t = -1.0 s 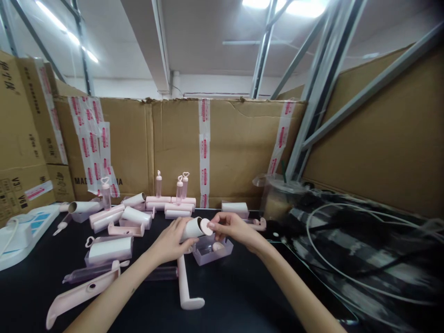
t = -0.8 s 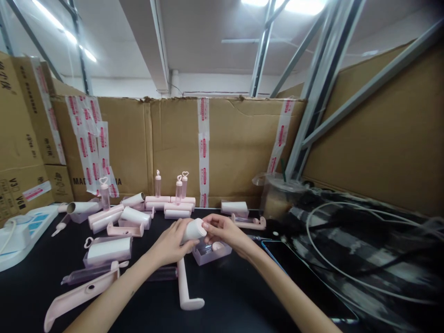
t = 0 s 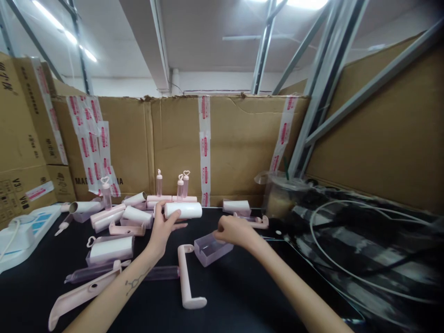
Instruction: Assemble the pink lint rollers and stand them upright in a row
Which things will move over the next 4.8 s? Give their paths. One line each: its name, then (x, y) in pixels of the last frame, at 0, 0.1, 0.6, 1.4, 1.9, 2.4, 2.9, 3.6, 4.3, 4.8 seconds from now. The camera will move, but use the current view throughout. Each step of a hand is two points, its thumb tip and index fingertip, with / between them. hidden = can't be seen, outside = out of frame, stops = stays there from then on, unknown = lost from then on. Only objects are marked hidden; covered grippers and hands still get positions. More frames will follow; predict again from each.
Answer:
white lint roll: (183, 211) (181, 210) (190, 219) (205, 210) (204, 215) (196, 223) (196, 223) (199, 218) (199, 223) (193, 226)
pink roller frame with clear heart-tipped handle: (183, 272) (183, 272) (183, 272) (183, 272) (189, 242) (193, 238) (192, 237) (195, 235) (198, 238) (194, 242)
round pink end cap: (218, 235) (214, 220) (206, 217) hidden hidden hidden hidden hidden hidden hidden
left hand: (179, 211)/(170, 201) (176, 210)/(170, 205) (181, 210)/(186, 210) (181, 216)/(185, 213) (186, 223)/(185, 216) (182, 223)/(188, 213) (184, 213)/(186, 210) (181, 211)/(184, 198) (185, 213)/(190, 215) (187, 218)/(185, 220)
right hand: (216, 232)/(219, 233) (216, 216)/(218, 224) (209, 211)/(206, 206) (217, 210)/(208, 214) (219, 212)/(215, 212) (208, 222)/(207, 215) (206, 222)/(205, 219) (214, 216)/(208, 207) (208, 227)/(205, 213) (212, 220)/(217, 235)

